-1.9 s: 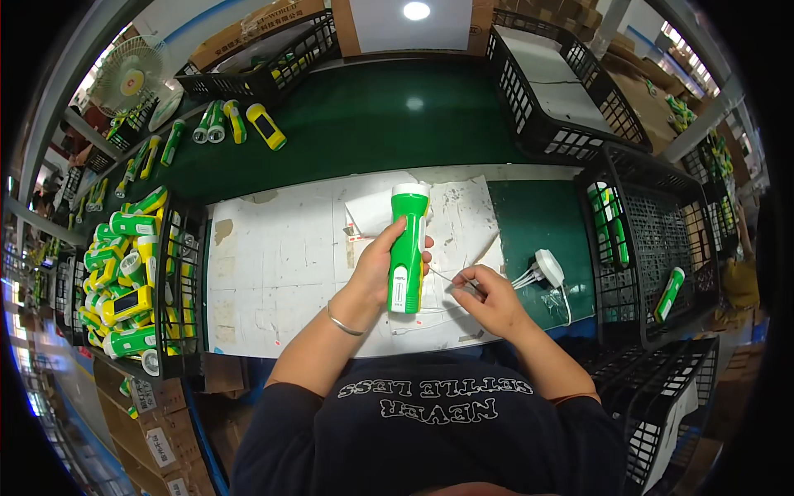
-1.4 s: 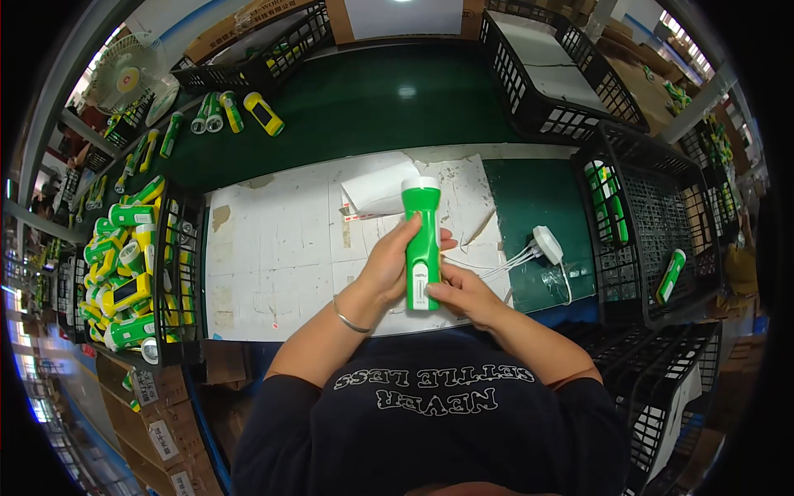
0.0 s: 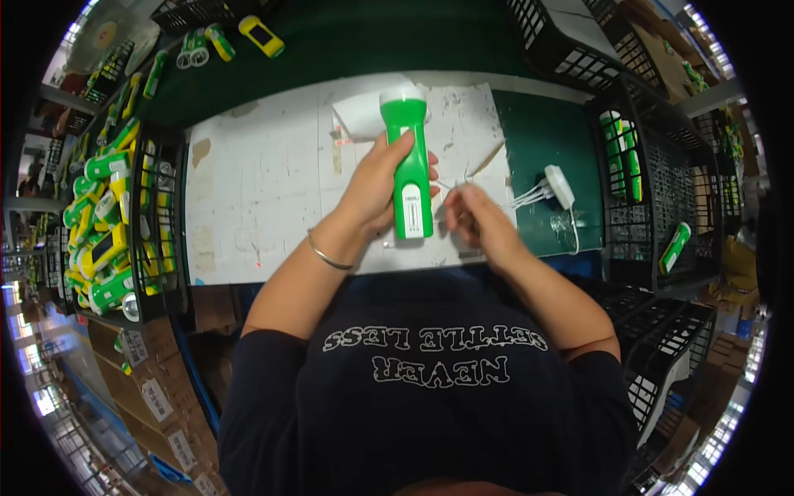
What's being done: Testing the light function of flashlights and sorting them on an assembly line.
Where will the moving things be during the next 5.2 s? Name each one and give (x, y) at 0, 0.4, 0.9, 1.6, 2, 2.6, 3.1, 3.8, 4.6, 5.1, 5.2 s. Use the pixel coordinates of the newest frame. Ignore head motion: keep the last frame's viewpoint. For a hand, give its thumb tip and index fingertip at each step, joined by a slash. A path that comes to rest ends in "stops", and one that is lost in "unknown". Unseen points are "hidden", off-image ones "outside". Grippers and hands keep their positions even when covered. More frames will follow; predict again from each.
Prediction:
green and yellow flashlight: (408, 161) (407, 167) (400, 168) (406, 181) (398, 181) (392, 161) (371, 164) (403, 152) (369, 133) (683, 111) (673, 155)
white charging cable: (457, 188) (455, 194) (455, 194) (455, 194) (455, 194) (455, 194) (434, 159) (447, 170) (446, 183) (428, 188) (428, 188)
left hand: (409, 138)/(418, 139) (388, 130)/(416, 137) (406, 145)/(410, 136) (363, 229)/(364, 194) (355, 224)/(360, 187) (370, 204)/(372, 149) (390, 188)/(367, 149) (412, 183)/(391, 134) (390, 158)/(367, 120) (373, 76)/(359, 55) (359, 61)/(334, 42)
right hand: (466, 184)/(447, 206) (433, 235)/(446, 233) (419, 187)/(460, 189) (462, 190)/(445, 129) (451, 196)/(433, 131) (446, 179)/(439, 121) (421, 156)/(423, 157) (435, 161)/(439, 170) (432, 180)/(442, 180) (679, 164)/(674, 152) (675, 182)/(677, 178)

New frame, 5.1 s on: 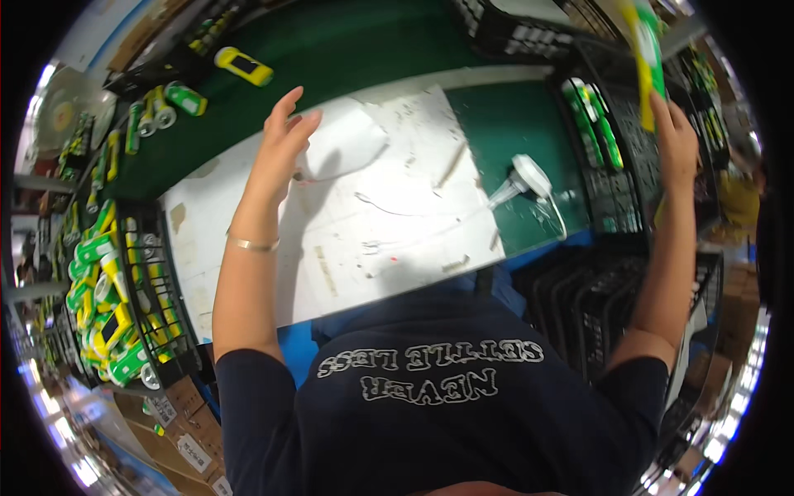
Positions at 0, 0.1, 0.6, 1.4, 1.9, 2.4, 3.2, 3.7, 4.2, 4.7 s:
green and yellow flashlight: (648, 62) (647, 107) (625, 135) (612, 143) stops
green and yellow flashlight: (244, 66) (244, 66) (230, 67) (351, 182) (373, 195) (339, 190) (372, 215) (344, 203) (356, 193) (362, 188)
white charging cable: (395, 212) (395, 212) (395, 212) (422, 218) (417, 209) (411, 225) (411, 225) (392, 196) (400, 187) (409, 193)
thin metal pin tool: hidden hidden hidden (442, 196) hidden hidden hidden hidden (400, 167) (406, 172)
left hand: (314, 114)/(299, 92) (302, 96)/(276, 81) (263, 80)/(239, 71) (334, 147)/(364, 148) (363, 155)/(384, 158) (311, 154)/(341, 151) (360, 248)/(355, 212) (365, 235)/(349, 196) (372, 220)/(349, 181) (369, 219)/(348, 172)
right hand: (654, 121)/(646, 109) (655, 137)/(655, 132) (643, 144)/(649, 151) (425, 216)/(428, 196) (417, 214)/(425, 209) (407, 305)/(423, 294) (420, 223)/(396, 164) (376, 195)/(380, 171) (385, 186)/(390, 187) (393, 193)/(400, 195)

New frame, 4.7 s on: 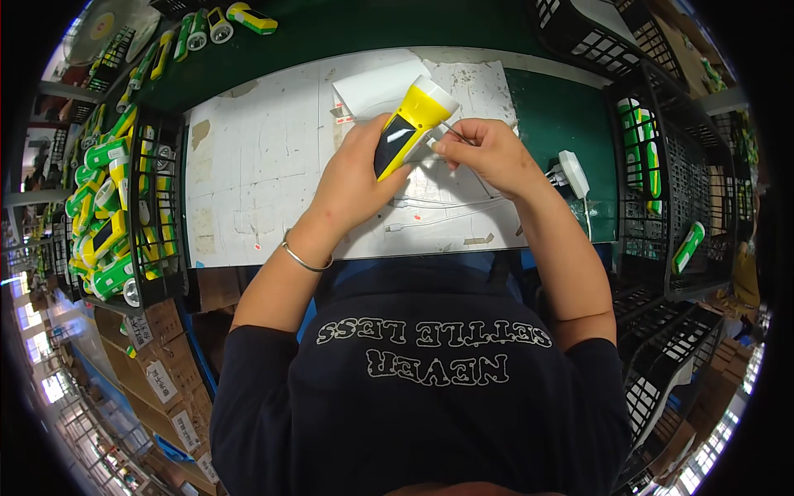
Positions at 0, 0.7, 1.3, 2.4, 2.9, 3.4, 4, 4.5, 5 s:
green and yellow flashlight: (407, 134) (133, 130) (121, 131) stops
green and yellow flashlight: (252, 19) (252, 19) (252, 19) (312, 39) (400, 111) (414, 138) (393, 143) (398, 155) (382, 154)
white charging cable: (452, 154) (430, 154) (430, 154) (432, 152) (455, 165) (439, 158) (446, 173) (446, 173) (429, 140)
thin metal pin tool: (454, 131) hidden hidden (458, 170) hidden hidden hidden hidden hidden
left hand: (405, 170)/(395, 116) (152, 122)/(140, 124) (120, 126)/(101, 131) (292, 19)/(325, 22) (389, 72)/(418, 88) (403, 99)/(425, 106) (410, 119)/(407, 114) (345, 194)/(346, 164) (393, 183)/(379, 144)
right hand: (437, 149)/(442, 154) (458, 147)/(456, 143) (459, 149)/(455, 147) (439, 178)/(438, 173) (466, 174)/(462, 177) (428, 181)/(441, 182) (436, 142)/(472, 154) (456, 170)/(449, 107) (413, 143)/(425, 126)

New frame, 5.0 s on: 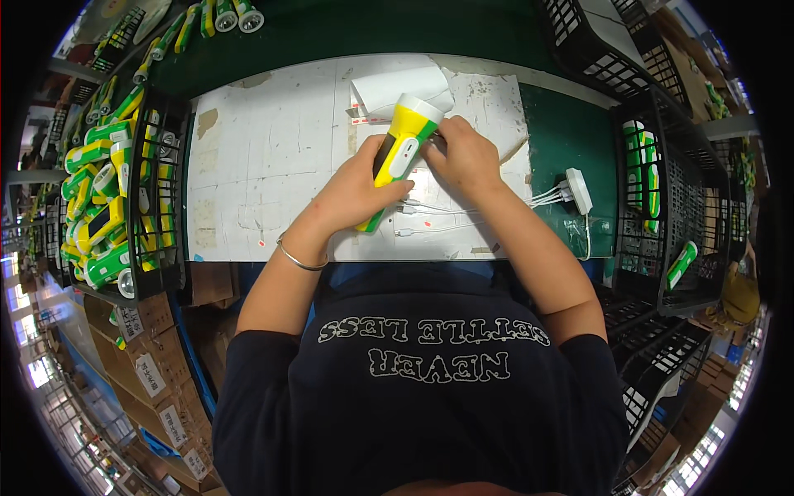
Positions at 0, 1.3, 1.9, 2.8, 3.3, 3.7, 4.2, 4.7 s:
green and yellow flashlight: (398, 159) (192, 100) (89, 174) stops
green and yellow flashlight: (247, 14) (247, 14) (247, 14) outside (433, 109) (429, 149) (417, 151) (425, 150)
white charging cable: (444, 149) (440, 163) (440, 163) (440, 163) (448, 171) (456, 179) (467, 193) (449, 168)
left hand: (408, 189)/(394, 148) (188, 107)/(172, 107) (95, 159)/(66, 190) (261, 9)/outside (403, 52)/(394, 28) (427, 107)/(444, 108) (410, 109)/(432, 120) (424, 119)/(437, 118)
right hand: (426, 149)/(439, 133) (467, 145)/(464, 143) (463, 140)/(459, 134) (448, 176)/(447, 172) (472, 160)/(457, 144) (442, 190)/(439, 189) (436, 192)/(432, 194) (434, 189)/(449, 188)

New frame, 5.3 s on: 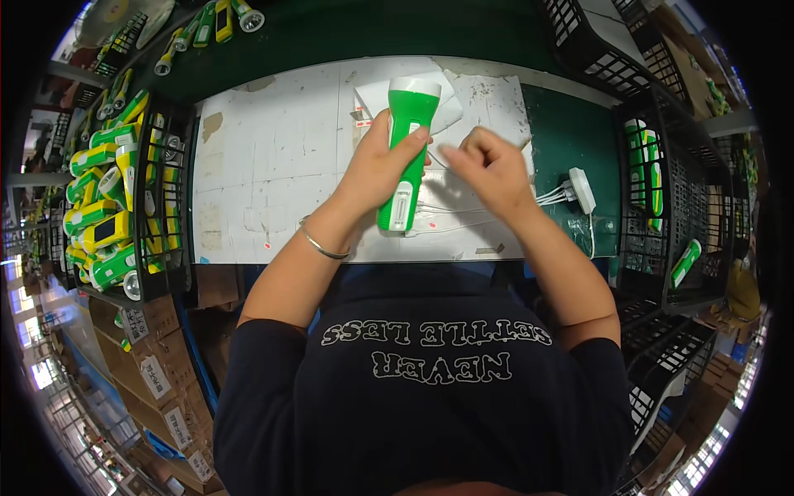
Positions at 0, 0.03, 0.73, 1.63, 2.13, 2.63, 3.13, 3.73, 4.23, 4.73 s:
green and yellow flashlight: (407, 155) (406, 157) (392, 178) (413, 139) (419, 139) (97, 160) (60, 222) (68, 163) stops
green and yellow flashlight: (247, 15) (247, 15) (247, 15) (247, 15) (247, 15) (247, 15) (247, 15) (247, 15) (247, 15) (268, 2)
white charging cable: (449, 171) (449, 171) (449, 171) (457, 158) (458, 155) (422, 159) stops
left hand: (423, 130)/(420, 119) (422, 134)/(418, 122) (389, 220)/(388, 177) (410, 178)/(391, 132) (413, 174)/(402, 128) (127, 140)/(123, 137) (60, 205)/(62, 210) (68, 150)/(65, 148) (263, 11)/(256, 2) (275, 7)/outside
right hand: (442, 153)/(474, 165) (451, 141)/(481, 157) (444, 183)/(434, 131) (441, 155)/(445, 162) (443, 154)/(451, 162) (463, 145)/(463, 139) (450, 126)/(450, 122) (443, 137)/(443, 132) (416, 171)/(416, 165) (469, 153)/(470, 145)

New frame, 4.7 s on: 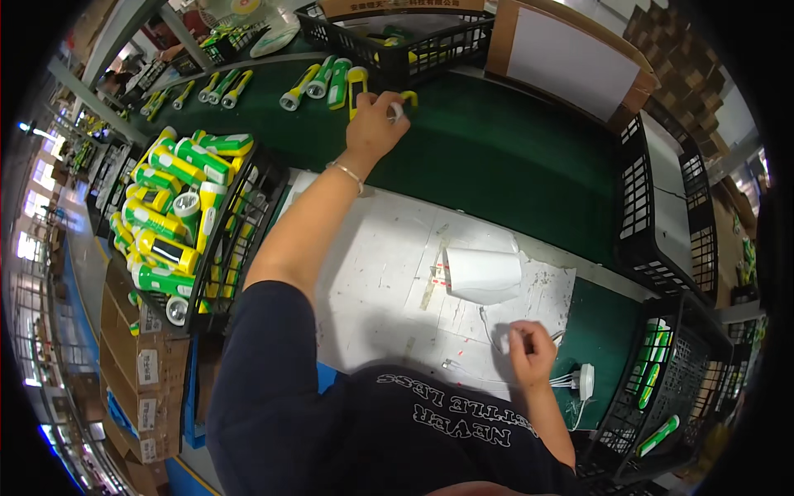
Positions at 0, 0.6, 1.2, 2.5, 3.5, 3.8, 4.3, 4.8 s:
green and yellow flashlight: (395, 105) (489, 312) (478, 333) (462, 336) (450, 311) (478, 315) (475, 315) (459, 288)
white charging cable: (490, 337) (498, 358) (505, 376) (500, 360) (491, 319) (502, 339) (501, 340) (497, 355)
thin metal pin tool: hidden hidden hidden hidden (496, 316) (516, 328) (511, 331) hidden
left hand: (400, 118)/(397, 103) (493, 284)/(509, 286) (486, 303)/(498, 320) (484, 335)/(486, 314) (445, 341)/(442, 301) (465, 352)/(465, 311) (454, 342)/(460, 305) (473, 321)/(471, 281)
right hand: (511, 335)/(515, 328) (479, 352)/(473, 345) (490, 369)/(485, 367) (512, 338)/(528, 362) (484, 317)/(491, 313) (494, 335)/(493, 334) (490, 333)/(491, 334) (477, 357)/(494, 337)

